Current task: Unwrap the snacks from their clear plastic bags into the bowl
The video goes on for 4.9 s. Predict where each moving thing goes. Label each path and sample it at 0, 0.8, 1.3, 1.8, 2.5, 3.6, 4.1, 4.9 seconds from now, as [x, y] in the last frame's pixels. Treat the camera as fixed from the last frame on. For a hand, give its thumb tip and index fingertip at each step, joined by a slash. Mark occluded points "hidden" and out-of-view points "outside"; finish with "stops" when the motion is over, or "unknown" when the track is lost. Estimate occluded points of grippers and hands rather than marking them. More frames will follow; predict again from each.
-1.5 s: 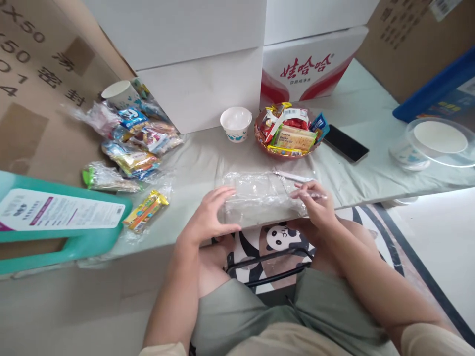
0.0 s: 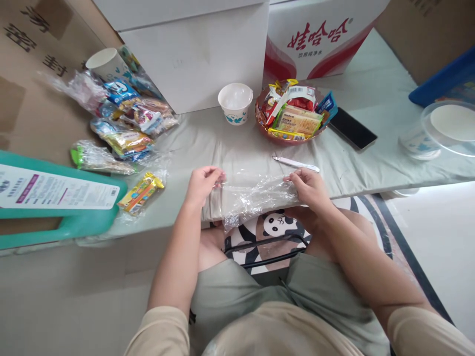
clear plastic wrap: [256, 198] [256, 180] [254, 171] [257, 175] [265, 172] [245, 166] [234, 169] [246, 190]
left hand: [222, 168]/[221, 174] [211, 174]/[213, 181] [220, 177]/[212, 170] [223, 174]/[216, 164] [231, 173]/[220, 152] [227, 174]/[225, 156] [213, 175]/[212, 159] [221, 182]/[216, 158]
right hand: [290, 174]/[290, 182] [291, 165]/[285, 177] [294, 166]/[296, 176] [297, 174]/[295, 183] [307, 172]/[309, 168] [254, 151]/[256, 152] [250, 185]/[243, 176] [247, 180]/[244, 165]

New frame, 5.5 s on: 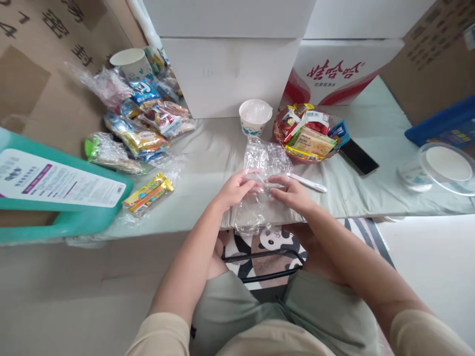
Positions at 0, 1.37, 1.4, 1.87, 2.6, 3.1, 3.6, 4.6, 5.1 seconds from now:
clear plastic wrap: [260, 183] [276, 193] [276, 195] [279, 189] [276, 157] hidden hidden hidden hidden
white paper cup with blue print: [255, 118] [255, 118] [255, 118] [255, 118] [255, 118] hidden hidden [273, 102] [335, 92]
red bowl full of snacks: [308, 133] [308, 133] [308, 133] [308, 133] [308, 133] [308, 133] [308, 133] [337, 118] [412, 137]
left hand: [257, 182]/[259, 176] [268, 191]/[265, 183] [267, 191]/[264, 182] [265, 190]/[262, 176] [273, 154]/[273, 152] unknown
right hand: [270, 187]/[268, 180] [290, 192]/[288, 190] [292, 192]/[289, 189] [296, 190]/[295, 176] [304, 182]/[303, 176] [308, 178]/[304, 179] [310, 178]/[309, 180] [343, 149]/[343, 149] [420, 172]/[417, 168]

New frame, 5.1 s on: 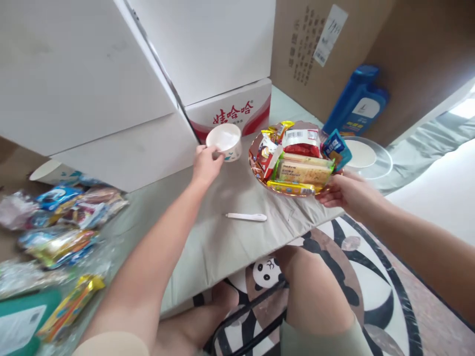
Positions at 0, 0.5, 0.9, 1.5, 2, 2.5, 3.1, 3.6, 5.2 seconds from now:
white paper cup with blue print: [225, 142] [291, 102] [291, 102] [291, 102] hidden hidden hidden hidden hidden
red bowl full of snacks: [295, 161] [312, 153] [293, 135] [292, 108] [275, 99] stops
white paper cup with blue print: [359, 156] [359, 156] [359, 156] [359, 156] [359, 156] [359, 156] [366, 153] [237, 164] [187, 183]
clear plastic bowl: [370, 161] [370, 161] [370, 161] [370, 161] [370, 161] [370, 161] [348, 153] [219, 176] [239, 173]
yellow snack bars: [70, 308] [70, 308] [70, 308] [70, 308] [70, 308] [70, 308] [70, 308] [70, 308] [126, 241]
clear plastic wrap: [73, 309] [73, 309] [73, 309] [73, 309] [73, 309] [73, 309] [73, 309] [73, 309] [113, 245]
right hand: [322, 186]/[319, 183] [337, 178]/[337, 176] [308, 149]/[304, 145] [280, 111]/[284, 110] [270, 135]/[266, 127] [304, 199]/[302, 189] [359, 176]/[367, 177] [219, 192]/[231, 184] [138, 263]/[131, 250]

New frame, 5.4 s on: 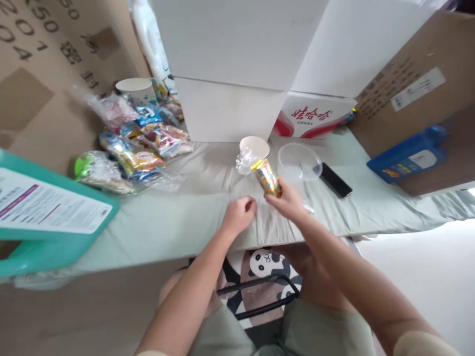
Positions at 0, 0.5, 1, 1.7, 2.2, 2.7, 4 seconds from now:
white utility knife: [307, 209] [307, 209] [307, 209] [307, 209] [307, 209] [307, 209] [292, 200]
yellow snack bars: [266, 177] [246, 186] [252, 198] [261, 199] [270, 197] [264, 200] [252, 195]
clear plastic wrap: [260, 171] [249, 181] [258, 194] [270, 191] [279, 188] [275, 188] [256, 194]
left hand: [259, 202]/[258, 206] [258, 182]/[250, 175] [257, 185]/[260, 193] [274, 224]/[262, 184] [278, 214]/[272, 185] [278, 214]/[270, 189] [262, 193]/[257, 187]
right hand: [265, 193]/[267, 185] [259, 210]/[262, 188] [272, 218]/[265, 221] [265, 221]/[265, 204] [284, 210]/[283, 193] [286, 202]/[284, 189] [294, 202]/[292, 198]

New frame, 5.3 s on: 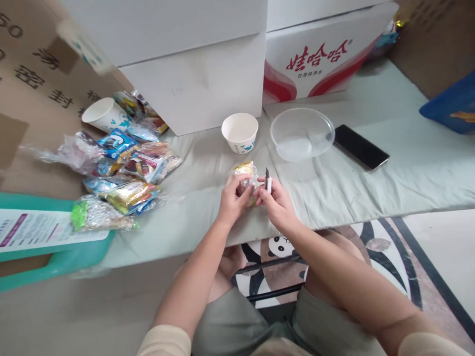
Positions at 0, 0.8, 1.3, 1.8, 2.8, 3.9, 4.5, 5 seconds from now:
white utility knife: [269, 186] [266, 195] [250, 200] [293, 181] [308, 185] stops
yellow snack bars: [246, 177] [236, 177] [228, 170] [245, 190] [262, 192] [265, 197] [254, 204] [261, 202]
clear plastic wrap: [248, 179] [240, 179] [232, 173] [246, 188] [260, 191] [260, 206] [250, 215] [244, 214]
left hand: [254, 187]/[251, 181] [241, 182]/[239, 176] [231, 179]/[226, 173] [241, 185]/[223, 170] [239, 199]/[240, 190] [252, 211]/[249, 209] [242, 206]/[235, 203] [228, 191]/[224, 195]
right hand: [258, 189]/[256, 182] [262, 186]/[256, 199] [244, 200]/[246, 214] [298, 186]/[290, 174] [292, 192]/[285, 183] [288, 213]/[285, 218] [267, 212]/[252, 195] [268, 210]/[252, 191]

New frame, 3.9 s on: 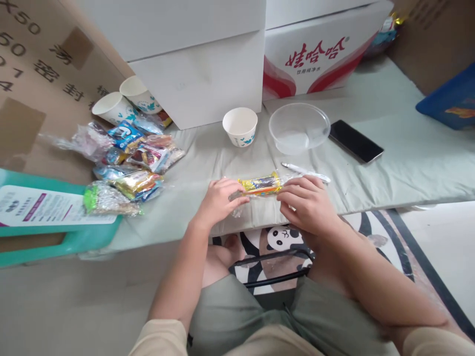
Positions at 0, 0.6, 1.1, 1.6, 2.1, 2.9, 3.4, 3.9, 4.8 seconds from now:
yellow snack bars: [260, 185] [252, 192] [260, 190] [307, 135] [303, 122] [290, 131] stops
clear plastic wrap: [256, 193] [247, 203] [241, 201] [254, 193] [262, 201] [238, 199] [255, 191] [253, 180] [257, 182]
left hand: [249, 198]/[246, 197] [239, 194]/[233, 191] [226, 180]/[223, 183] [221, 176]/[219, 183] [227, 179]/[223, 184] [211, 188]/[210, 191] [226, 182]/[225, 180] [222, 184]/[222, 177] [221, 179]/[226, 169]
right hand: [282, 198]/[279, 204] [263, 200]/[249, 184] [264, 198]/[250, 180] [284, 146]/[292, 124] [287, 128]/[296, 123] [274, 182]/[281, 155] [286, 178]/[294, 169] [297, 167]/[301, 172] [299, 164]/[308, 171]

